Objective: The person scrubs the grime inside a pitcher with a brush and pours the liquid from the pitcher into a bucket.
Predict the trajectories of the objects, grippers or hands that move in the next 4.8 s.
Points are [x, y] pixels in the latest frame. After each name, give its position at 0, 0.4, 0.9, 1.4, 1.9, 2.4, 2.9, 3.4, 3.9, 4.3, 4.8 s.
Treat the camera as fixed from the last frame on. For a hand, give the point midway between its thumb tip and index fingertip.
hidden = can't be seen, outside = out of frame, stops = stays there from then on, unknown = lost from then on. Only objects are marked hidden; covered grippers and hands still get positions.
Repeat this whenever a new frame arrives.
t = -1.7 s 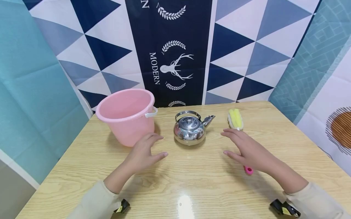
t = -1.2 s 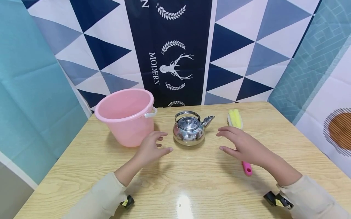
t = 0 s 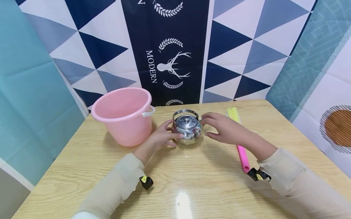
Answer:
steel teapot lid: [186, 122] [186, 122] [186, 122] [184, 123] [184, 122] [184, 120] [188, 119] [192, 123] [196, 131] [199, 139] [207, 150]
right hand: [209, 130] [204, 128] [198, 128] [188, 126] [190, 124] [192, 122] [195, 122] [200, 125] [204, 134] [207, 142] [216, 151]

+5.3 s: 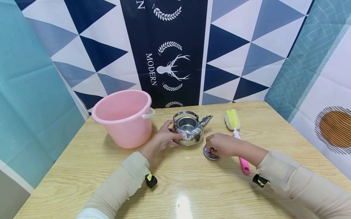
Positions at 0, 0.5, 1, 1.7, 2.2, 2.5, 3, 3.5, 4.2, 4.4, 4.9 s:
right hand: [219, 153] [220, 152] [219, 150] [216, 148] [211, 144] [207, 139] [197, 130] [194, 132] [198, 129] [198, 129] [200, 127]

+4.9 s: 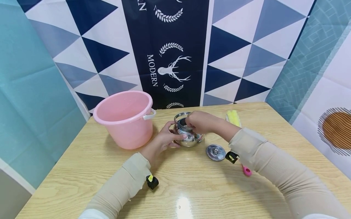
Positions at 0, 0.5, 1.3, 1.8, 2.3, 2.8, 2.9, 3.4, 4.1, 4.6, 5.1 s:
steel tea strainer basket: [184, 124] [185, 120] [192, 118] [206, 117] [217, 118] [220, 128] [219, 129] [217, 132] [216, 133] [220, 133] [220, 133]
right hand: [200, 127] [199, 123] [209, 123] [221, 123] [230, 123] [234, 130] [234, 131] [229, 133] [229, 135] [230, 129] [238, 127]

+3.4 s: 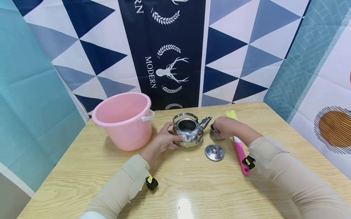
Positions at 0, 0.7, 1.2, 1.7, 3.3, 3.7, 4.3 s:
pink-handled yellow sponge brush: [238, 141] [238, 141] [238, 141] [238, 141] [246, 139] [252, 132] [257, 119]
right hand: [227, 133] [227, 135] [228, 129] [235, 127] [251, 140] [259, 136] [260, 122]

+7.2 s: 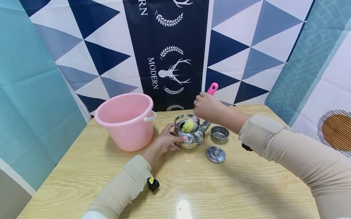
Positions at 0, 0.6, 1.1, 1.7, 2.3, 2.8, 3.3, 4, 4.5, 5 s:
pink-handled yellow sponge brush: [200, 109] [199, 110] [193, 108] [196, 108] [200, 108] [191, 108] [196, 107] [197, 110] [192, 109] [196, 108]
right hand: [209, 112] [208, 113] [200, 111] [204, 109] [205, 115] [198, 112] [205, 110] [204, 115] [200, 112] [205, 111]

